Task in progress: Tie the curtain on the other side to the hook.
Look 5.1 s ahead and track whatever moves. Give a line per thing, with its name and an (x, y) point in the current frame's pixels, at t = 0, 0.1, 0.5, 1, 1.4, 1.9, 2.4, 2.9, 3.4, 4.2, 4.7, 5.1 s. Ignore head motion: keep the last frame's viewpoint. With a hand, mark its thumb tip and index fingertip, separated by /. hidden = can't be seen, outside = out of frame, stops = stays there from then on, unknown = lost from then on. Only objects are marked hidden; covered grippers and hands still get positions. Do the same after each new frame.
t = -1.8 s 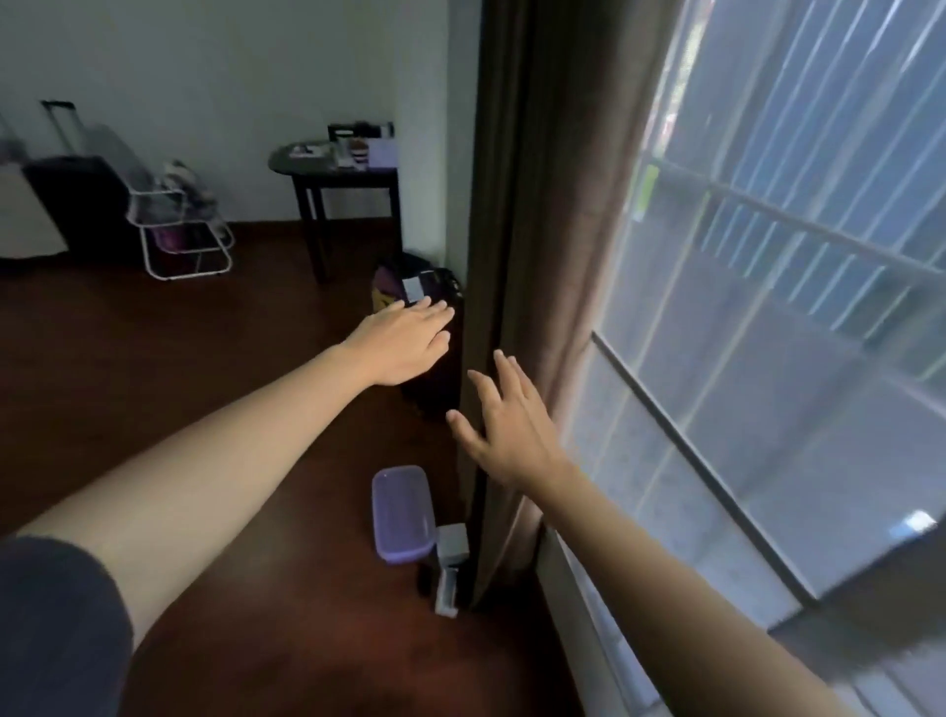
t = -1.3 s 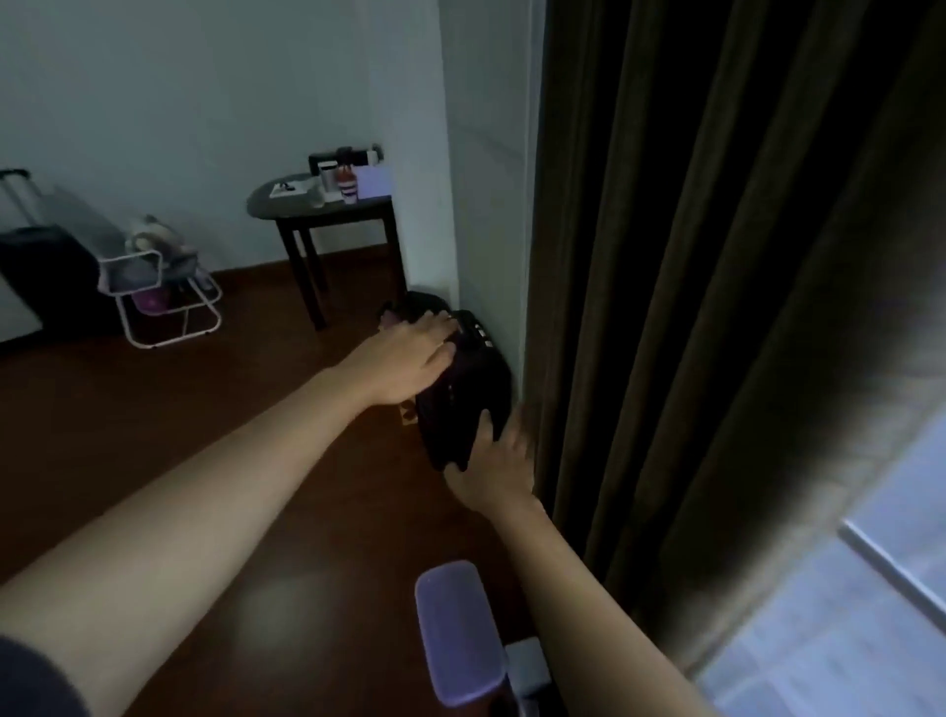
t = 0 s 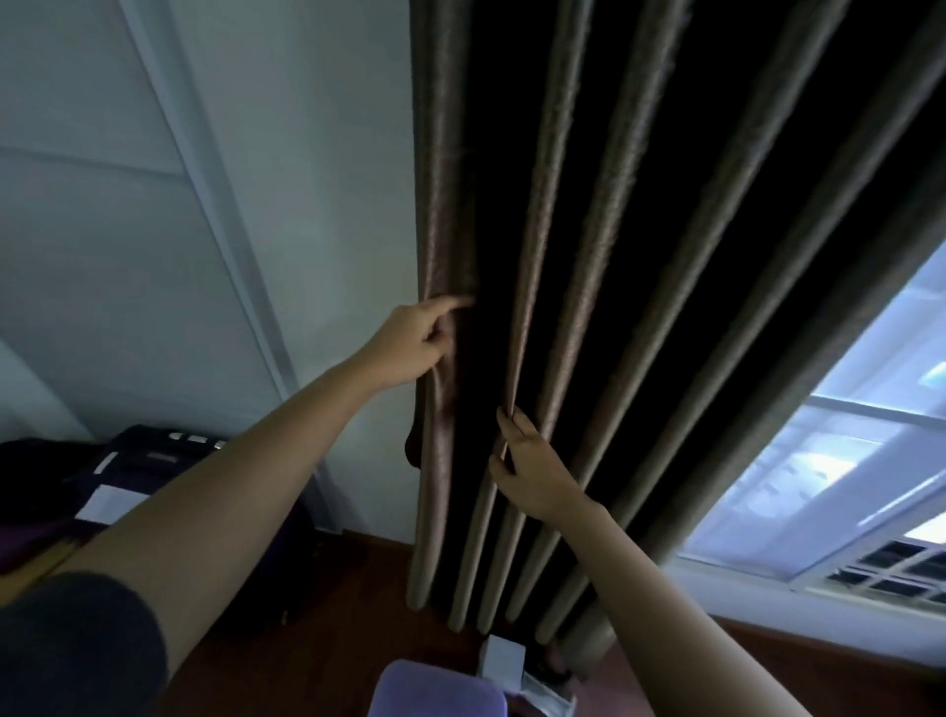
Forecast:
brown pleated curtain: (606, 325) (607, 322) (616, 336) (623, 360) (625, 356) (632, 364) (640, 364) (641, 362) (651, 369) stops
left hand: (440, 332)/(469, 296) (454, 335)/(481, 297) (480, 346)/(497, 341) (514, 354)/(507, 356) (506, 350)/(502, 358) (535, 360)/(538, 357) (536, 355)/(535, 354) (542, 359)/(541, 355) (579, 367)/(574, 360) (587, 360)/(579, 360) (589, 361)/(582, 363) (623, 361)/(598, 356)
right hand: (490, 453)/(497, 403) (489, 457)/(495, 403) (482, 464)/(476, 406) (488, 517)/(472, 478) (544, 387)/(566, 352) (527, 437)/(523, 428) (599, 395)/(652, 370) (548, 420)/(541, 400) (549, 437)/(542, 420) (606, 403)/(605, 354) (577, 456)/(565, 419) (547, 476)/(552, 430)

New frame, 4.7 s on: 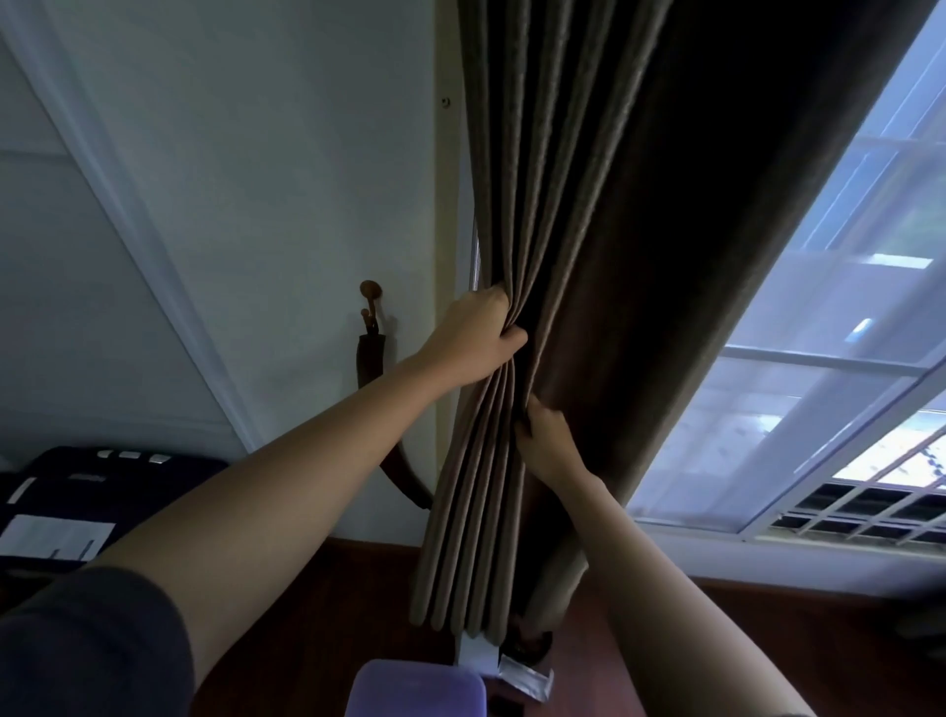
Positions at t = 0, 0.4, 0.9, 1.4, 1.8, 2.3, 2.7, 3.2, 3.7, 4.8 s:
brown pleated curtain: (579, 328) (583, 331) (554, 324) (516, 309) (518, 309) (510, 306) (492, 308) (495, 297) (498, 298) (520, 287)
left hand: (517, 325)/(510, 327) (549, 321)/(526, 319) (510, 324)/(491, 330) (511, 322)/(496, 330) (514, 319)/(497, 323) (517, 323)/(494, 335) (490, 332)/(481, 344) (485, 326)/(500, 331) (478, 326)/(450, 279) (562, 337)/(549, 324)
right hand: (519, 425)/(506, 390) (491, 449)/(494, 404) (641, 318)/(681, 278) (525, 418)/(512, 366) (507, 422)/(503, 355) (477, 420)/(484, 356) (546, 263)/(508, 264) (553, 249)/(512, 246) (557, 250)/(518, 249) (501, 341)/(477, 350)

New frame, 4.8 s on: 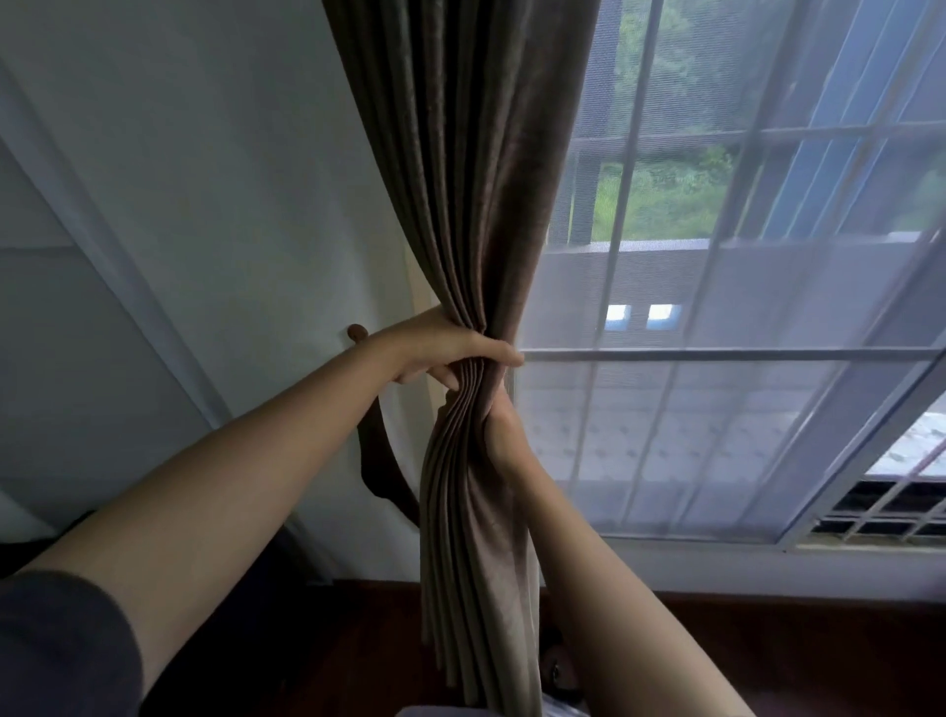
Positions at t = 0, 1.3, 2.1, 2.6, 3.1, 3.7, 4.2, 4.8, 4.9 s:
brown pleated curtain: (480, 318) (257, 303) (401, 302) (462, 294) (433, 289) (448, 274) (454, 278) (453, 312) (454, 315)
brown fabric tieback strap: (380, 466) (365, 452) (503, 361) (523, 367) (524, 361) (404, 397) (402, 379) (398, 367) (401, 360)
left hand: (522, 362)/(512, 351) (291, 331)/(280, 307) (435, 331)/(411, 316) (488, 318)/(460, 304) (459, 309)/(428, 303) (489, 301)/(459, 284) (487, 304)/(466, 286) (417, 373)/(422, 343) (425, 378)/(429, 355)
right hand: (470, 372)/(451, 383) (353, 404)/(347, 406) (488, 342)/(509, 351) (524, 352)/(535, 344) (525, 341)/(535, 339) (414, 384)/(414, 376) (420, 361)/(453, 359) (434, 345)/(463, 336) (434, 347)/(463, 337)

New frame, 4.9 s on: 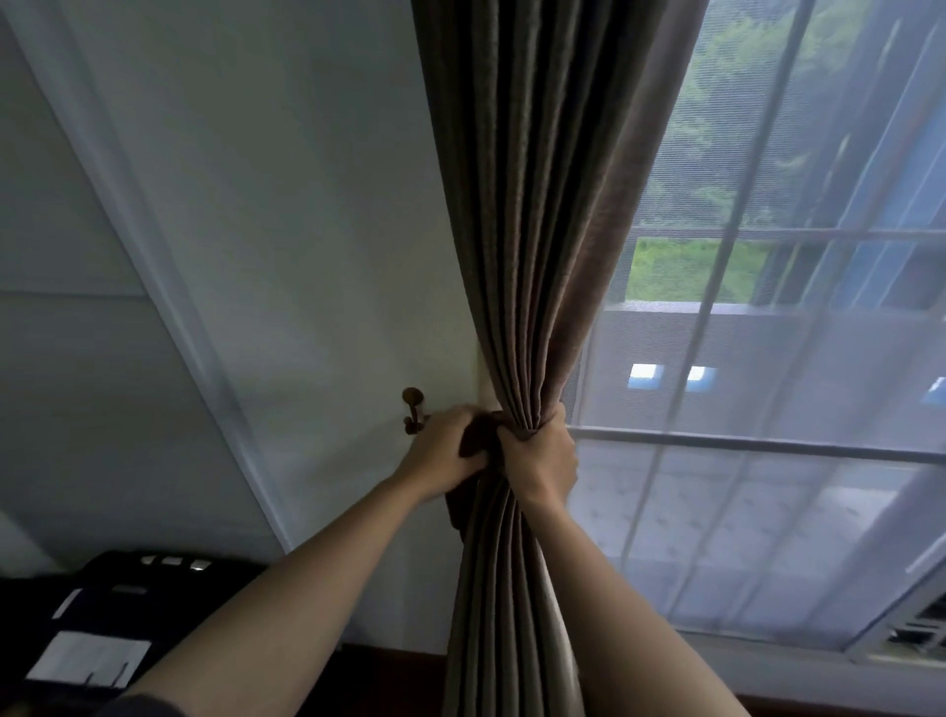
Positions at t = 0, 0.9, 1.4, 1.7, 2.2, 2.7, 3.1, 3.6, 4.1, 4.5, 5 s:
brown fabric tieback strap: (479, 444) (509, 445) (526, 460) (528, 451) (524, 455) (526, 457) (527, 447) (523, 459) (519, 460) (526, 455) (527, 463)
left hand: (491, 456)/(494, 429) (495, 393)/(490, 399) (515, 448)/(531, 411) (560, 461)/(544, 415) (549, 459)/(538, 425) (552, 459)/(535, 421) (540, 451)/(532, 409) (499, 423)/(506, 433) (492, 433)/(490, 436) (523, 459)/(513, 474) (523, 460)/(497, 469)
right hand: (505, 424)/(534, 414) (506, 437)/(528, 422) (547, 464)/(525, 429) (555, 430)/(532, 414) (540, 429)/(535, 423) (542, 427)/(575, 441) (557, 427)/(572, 433) (561, 438)/(563, 451) (582, 482)/(597, 496) (530, 521)/(555, 539) (520, 539)/(559, 484)

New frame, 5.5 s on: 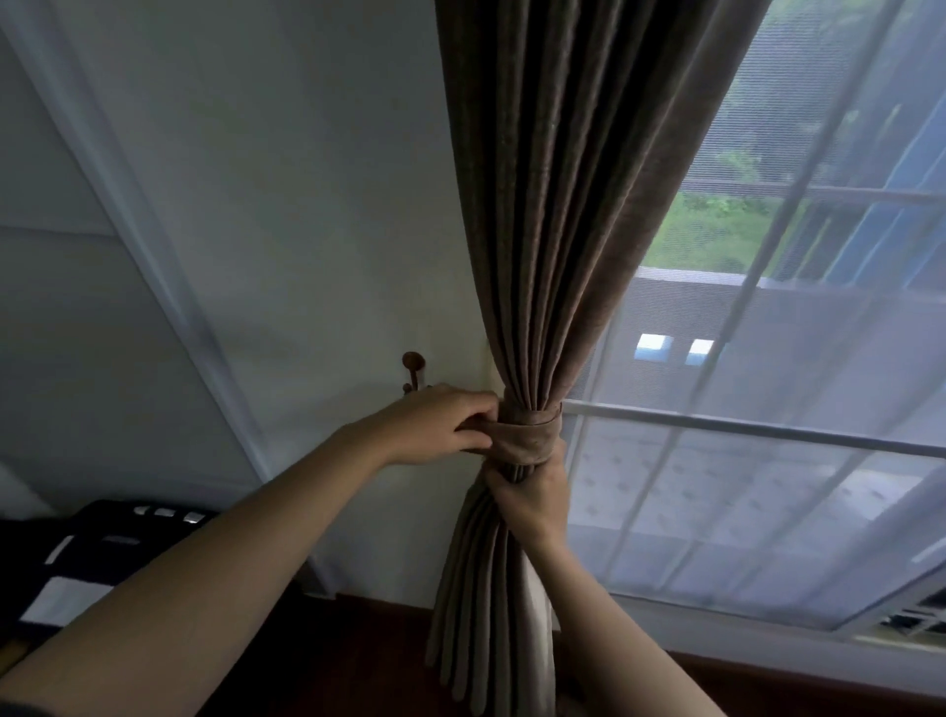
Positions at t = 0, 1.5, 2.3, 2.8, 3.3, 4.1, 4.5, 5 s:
brown pleated curtain: (532, 377) (517, 361) (512, 362) (515, 367) (512, 362) (481, 360) (497, 360) (506, 364)
brown fabric tieback strap: (523, 438) (495, 418) (496, 419) (497, 420) (486, 419) stops
left hand: (485, 435)/(479, 433) (417, 387)/(423, 400) unknown
right hand: (492, 470)/(523, 437) (476, 452)/(514, 430) (468, 451)/(511, 425) (473, 448)/(514, 422) (495, 483)/(530, 434) (482, 493)/(464, 448) (485, 469)/(496, 467) (489, 492)/(498, 481)

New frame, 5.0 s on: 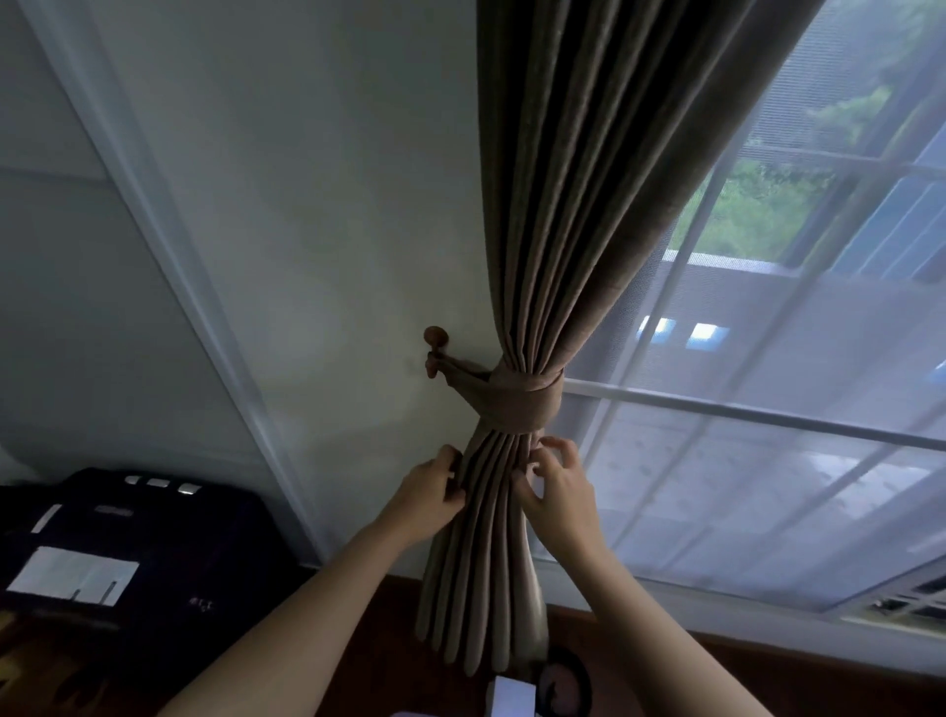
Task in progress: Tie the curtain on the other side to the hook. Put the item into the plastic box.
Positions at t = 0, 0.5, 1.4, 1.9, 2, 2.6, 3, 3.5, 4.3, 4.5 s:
brown pleated curtain: (535, 343) (555, 339) (556, 306) (467, 591) stops
left hand: (460, 488)/(461, 473) (414, 518)/(411, 508) (430, 537)/(431, 525) outside outside outside outside outside outside outside
right hand: (515, 476)/(523, 464) (523, 520)/(528, 523) (533, 550)/(543, 539) outside outside outside outside outside outside outside

